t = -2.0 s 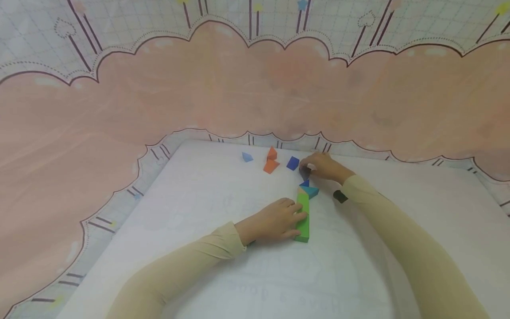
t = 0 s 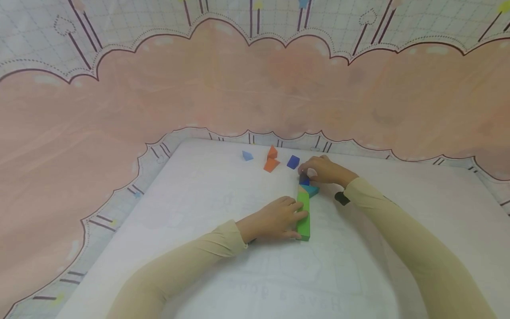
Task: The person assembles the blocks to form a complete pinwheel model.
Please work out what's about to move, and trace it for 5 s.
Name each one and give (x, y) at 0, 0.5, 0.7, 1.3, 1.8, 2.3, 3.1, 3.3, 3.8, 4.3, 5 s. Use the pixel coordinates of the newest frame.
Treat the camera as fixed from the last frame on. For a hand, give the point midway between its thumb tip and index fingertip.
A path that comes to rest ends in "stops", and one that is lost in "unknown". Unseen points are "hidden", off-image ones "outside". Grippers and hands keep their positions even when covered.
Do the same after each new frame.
right hand: (298, 178) (297, 179) (296, 180) (297, 181) (297, 181) (297, 179) (307, 181) (305, 196) (300, 221) stops

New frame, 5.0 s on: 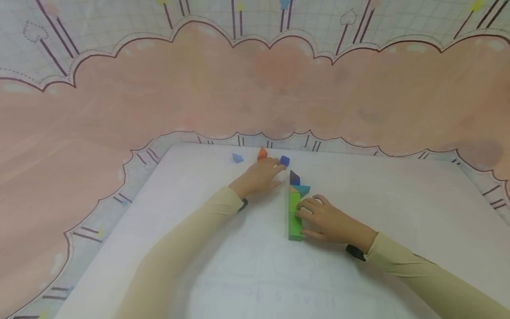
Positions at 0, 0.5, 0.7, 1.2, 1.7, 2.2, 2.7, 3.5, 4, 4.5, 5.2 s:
dark blue angled block: (284, 161) (285, 163) (285, 164) (285, 165) (284, 163) (278, 161) (278, 161) (280, 168) (282, 179) (284, 181) (285, 182)
left hand: (278, 175) (281, 160) (280, 158) (284, 160) (278, 155) (268, 156) (269, 158) (273, 164) (275, 175) stops

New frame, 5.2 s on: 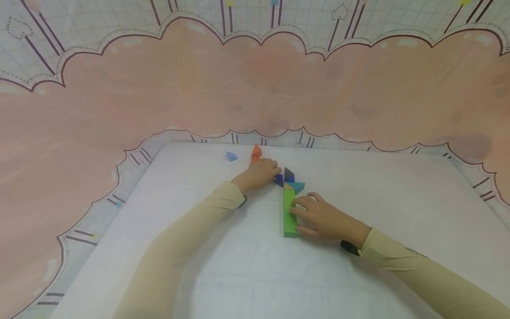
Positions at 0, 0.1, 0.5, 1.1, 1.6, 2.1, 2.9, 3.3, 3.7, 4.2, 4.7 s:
left hand: (272, 176) (272, 175) (272, 175) (274, 177) (274, 176) (274, 176) (273, 176) (267, 171) (252, 159) stops

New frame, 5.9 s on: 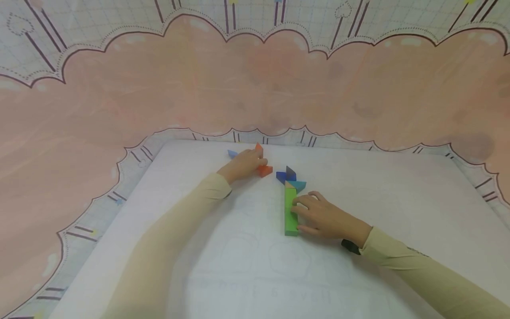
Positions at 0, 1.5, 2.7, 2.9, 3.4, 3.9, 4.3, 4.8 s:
larger orange angled block: (265, 171) (262, 177) (272, 179) (274, 179) stops
left hand: (256, 167) (258, 178) (266, 179) (267, 178) (270, 178) stops

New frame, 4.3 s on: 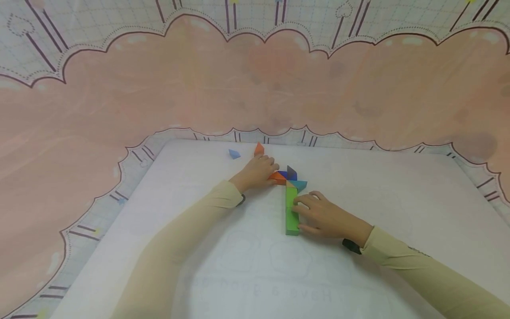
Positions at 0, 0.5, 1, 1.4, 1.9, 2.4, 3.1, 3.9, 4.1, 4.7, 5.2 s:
light blue angled block: (234, 153) (234, 153) (234, 153) (235, 154) (236, 155) (237, 156) (235, 159) (250, 181) (254, 185) (270, 191) (275, 191)
left hand: (271, 177) (273, 177) (257, 161) (234, 149) (227, 150) (228, 152) (228, 157) (244, 179) (247, 184) (264, 190) (271, 186)

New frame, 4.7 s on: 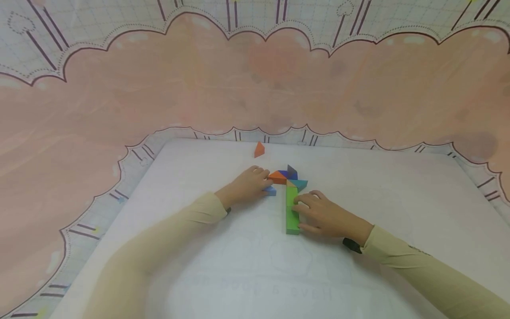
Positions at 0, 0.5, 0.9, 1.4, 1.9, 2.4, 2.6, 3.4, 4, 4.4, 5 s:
smaller orange angled block: (259, 150) (259, 150) (259, 150) (259, 150) (259, 150) (259, 151) (259, 151) (259, 154) (256, 163) (255, 175) (256, 189)
left hand: (264, 189) (272, 185) (275, 182) (275, 180) (272, 175) (253, 149) (252, 147) (252, 150) (250, 160) (250, 173) (253, 187)

